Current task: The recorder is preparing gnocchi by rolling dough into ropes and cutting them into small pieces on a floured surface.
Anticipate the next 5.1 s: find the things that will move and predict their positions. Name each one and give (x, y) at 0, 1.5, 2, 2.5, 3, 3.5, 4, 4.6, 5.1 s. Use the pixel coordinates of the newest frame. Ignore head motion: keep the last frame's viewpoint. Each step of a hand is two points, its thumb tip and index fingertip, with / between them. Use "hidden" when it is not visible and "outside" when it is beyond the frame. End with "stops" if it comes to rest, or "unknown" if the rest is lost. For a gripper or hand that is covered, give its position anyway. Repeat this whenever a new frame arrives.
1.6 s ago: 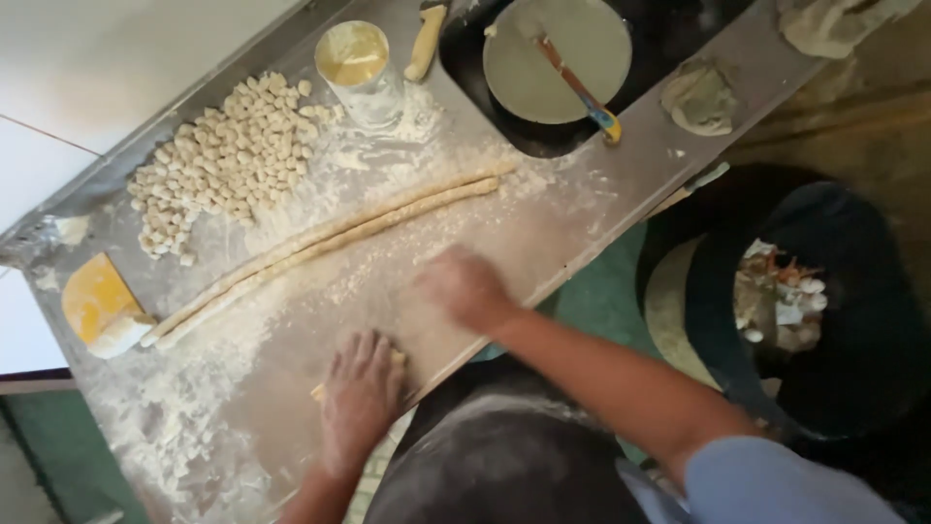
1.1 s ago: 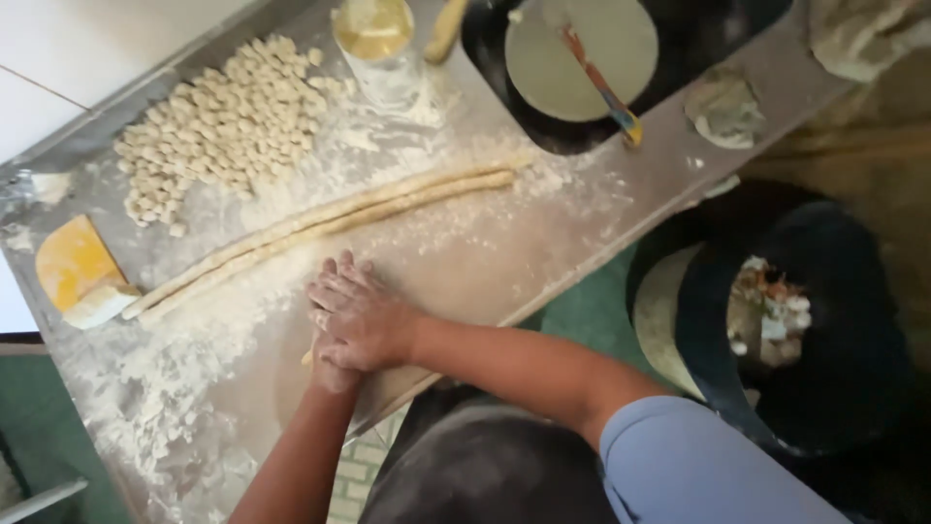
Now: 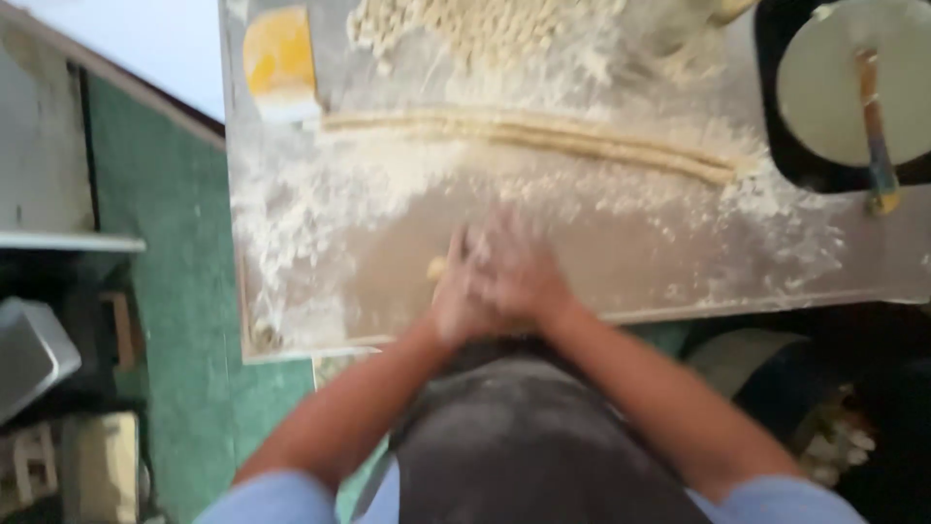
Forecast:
dough piece rolled into a rope: (473, 269) (497, 294) (495, 278) (504, 259) (491, 254) (488, 261) (476, 255) (483, 259) (490, 254)
left hand: (519, 306)/(527, 245) (518, 339)/(501, 268) (493, 292)/(482, 236) (497, 254)/(469, 193) (480, 242)/(441, 173) (465, 276)/(439, 220) (545, 299)/(525, 235) (522, 301)/(514, 241) (562, 275)/(543, 202)
right hand: (469, 290)/(469, 240) (510, 333)/(507, 270) (475, 327)/(483, 255) (494, 302)/(502, 242) (501, 296)/(514, 227) (513, 303)/(527, 236) (516, 318)/(525, 248) (515, 322)/(532, 244) (526, 299)/(547, 227)

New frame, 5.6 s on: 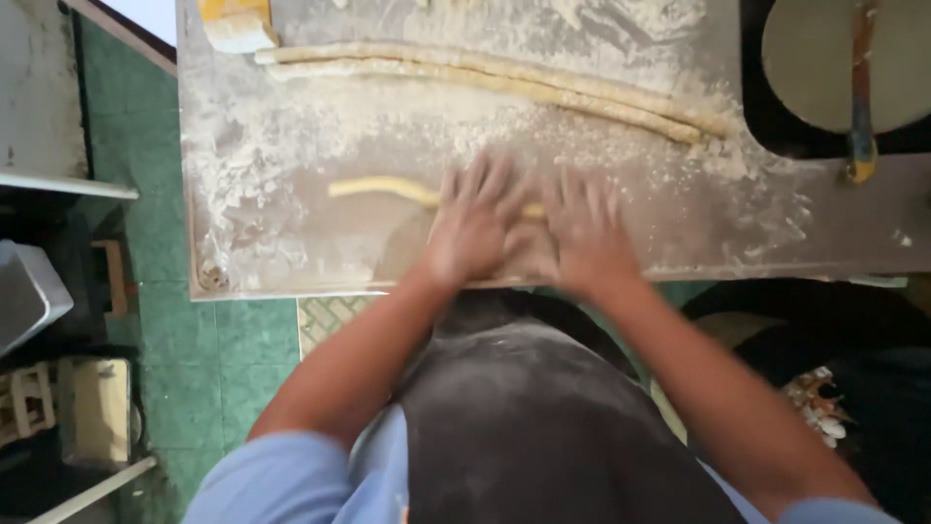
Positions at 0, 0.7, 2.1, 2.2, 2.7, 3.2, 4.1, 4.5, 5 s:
dough piece rolled into a rope: (480, 204) (501, 239) (499, 213) (495, 206) (489, 177) (490, 174) (503, 115) stops
dough piece rolled into a rope: (239, 33) (239, 33) (239, 33) (239, 33) (239, 33) (239, 33) (239, 33) (219, 48) (202, 61)
left hand: (533, 248)/(525, 182) (452, 206)/(419, 143) (505, 263)/(499, 193) (533, 278)/(526, 205) (532, 211)/(515, 140) (511, 211)/(491, 140) (445, 170)/(427, 136) (300, 102)/(302, 84) (191, 52)/(208, 37)
right hand: (522, 274)/(548, 191) (529, 287)/(542, 213) (517, 275)/(533, 199) (521, 282)/(535, 206) (545, 247)/(561, 167) (554, 243)/(580, 169) (540, 189)/(562, 135) (566, 192)/(576, 169) (555, 200)/(568, 178)

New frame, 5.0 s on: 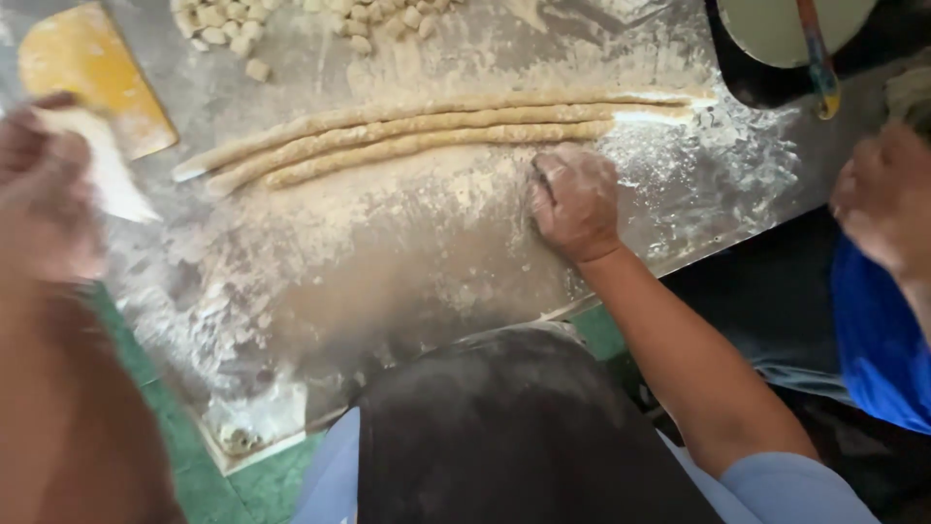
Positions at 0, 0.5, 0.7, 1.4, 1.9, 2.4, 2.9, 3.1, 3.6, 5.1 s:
dough piece rolled into a rope: (95, 160) (460, 282) (481, 276) (462, 256) (446, 240) (476, 283) (473, 267) (489, 272) (478, 289) (482, 265)
left hand: (73, 151)/(85, 122) (510, 265)/(464, 179) (513, 261)/(461, 188) (510, 194)/(498, 143) (529, 266)/(518, 214) (512, 320)/(505, 250) (512, 316)/(474, 216) (513, 311)/(470, 219) (506, 336)/(468, 256) (447, 226)/(383, 164)
right hand: (532, 192)/(540, 167) (534, 239)/(538, 210) (537, 241)/(541, 210) (434, 236)/(428, 167) (447, 253)/(437, 189) (446, 300)/(449, 234) (456, 273)/(464, 197) (473, 282)/(475, 205) (499, 317)/(478, 256) (470, 299)/(467, 216)

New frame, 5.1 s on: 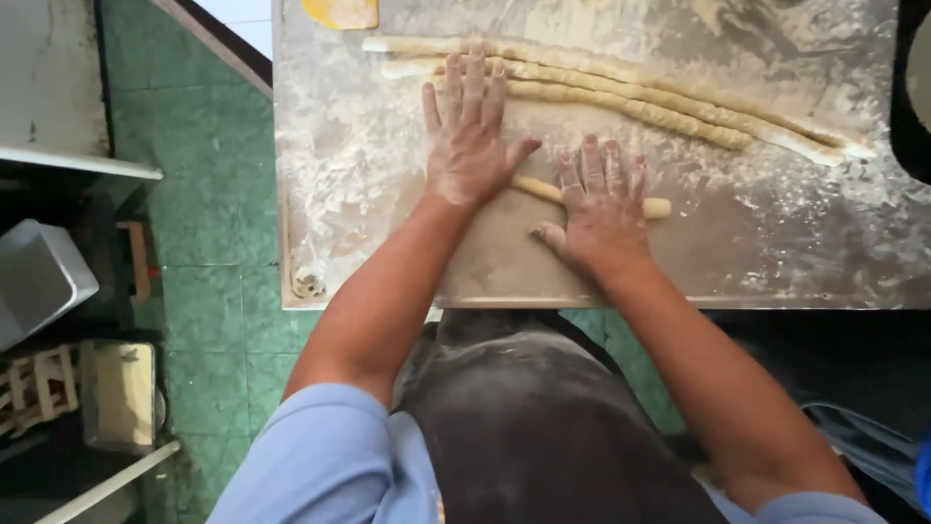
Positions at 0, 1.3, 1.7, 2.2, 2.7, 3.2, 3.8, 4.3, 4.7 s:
dough piece rolled into a rope: (556, 194) (547, 190) (648, 120) (585, 199) (591, 202) (585, 218) (585, 212) (591, 184) (599, 185)
left hand: (534, 164)/(502, 87) (596, 259)/(595, 178) (693, 144)/(673, 108) (538, 164)/(529, 129) (557, 215)/(525, 123) (536, 241)/(501, 150) (523, 207)/(482, 119) (526, 220)/(504, 135) (532, 215)/(518, 130)
right hand: (527, 243)/(554, 165) (628, 233)/(639, 221) (675, 209)/(722, 147) (581, 208)/(601, 153) (517, 240)/(542, 161) (520, 276)/(538, 198) (504, 255)/(524, 183) (489, 239)/(514, 149) (497, 232)/(525, 144)

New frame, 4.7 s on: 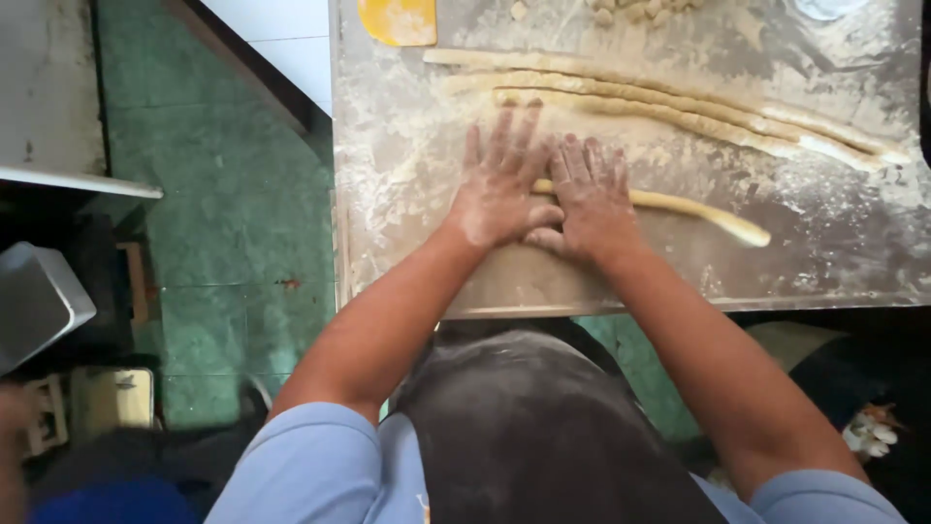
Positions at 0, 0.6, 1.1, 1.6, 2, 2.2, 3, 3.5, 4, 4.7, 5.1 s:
dough piece rolled into a rope: (626, 195) (623, 216) (632, 214) (641, 222) (679, 185) (661, 184) (737, 105) (694, 119) stops
left hand: (564, 229)/(548, 143) (545, 267)/(539, 198) (661, 283)/(645, 194) (644, 274)/(633, 197) (647, 220)/(641, 158) (551, 179)/(551, 159) (685, 123)/(687, 95) unknown
right hand: (527, 247)/(554, 158) (542, 297)/(560, 210) (604, 276)/(621, 196) (617, 304)/(639, 211) (661, 247)/(695, 175) (678, 222)/(692, 180) (685, 207)/(693, 183) (694, 205)/(705, 177) (692, 201)/(702, 171) (683, 195)/(691, 173) (700, 194)/(707, 179)

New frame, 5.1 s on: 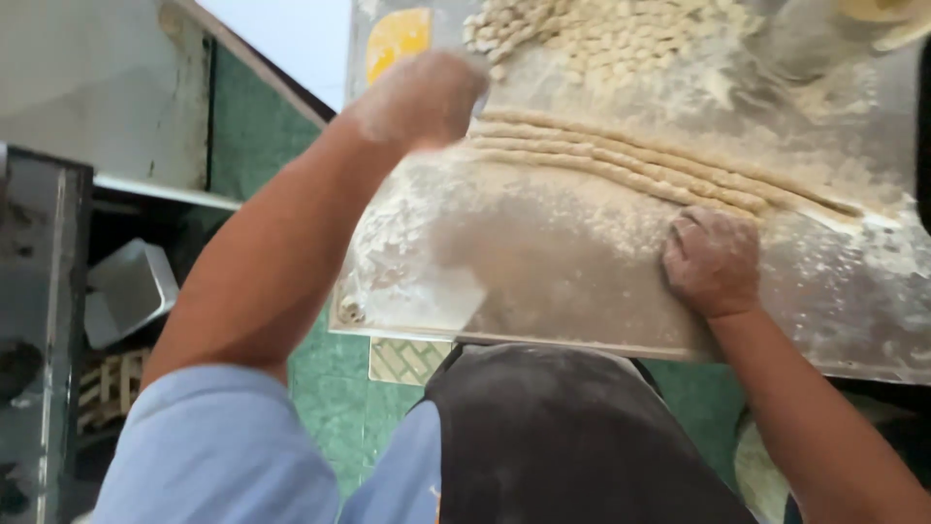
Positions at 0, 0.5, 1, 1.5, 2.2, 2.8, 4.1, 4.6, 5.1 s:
yellow dough scraper: (397, 41) (407, 29) (453, 68) (434, 104) (468, 108) (466, 59) (494, 105) (482, 113) (491, 76)
left hand: (462, 101)/(468, 102) (425, 60)/(426, 59) (437, 78)/(391, 29) (408, 112)/(402, 97) (441, 120)/(434, 109) (435, 74)/(431, 55) (467, 108)/(461, 98) (445, 122)/(441, 112) (463, 100)/(457, 86)
right hand: (669, 243)/(675, 229) (578, 211)/(587, 176) (500, 186)/(506, 125) (469, 147)/(471, 130) (467, 132)/(471, 126) (479, 141)/(481, 132) (485, 135)/(493, 131) (503, 134)/(508, 120) (503, 158)/(507, 147)

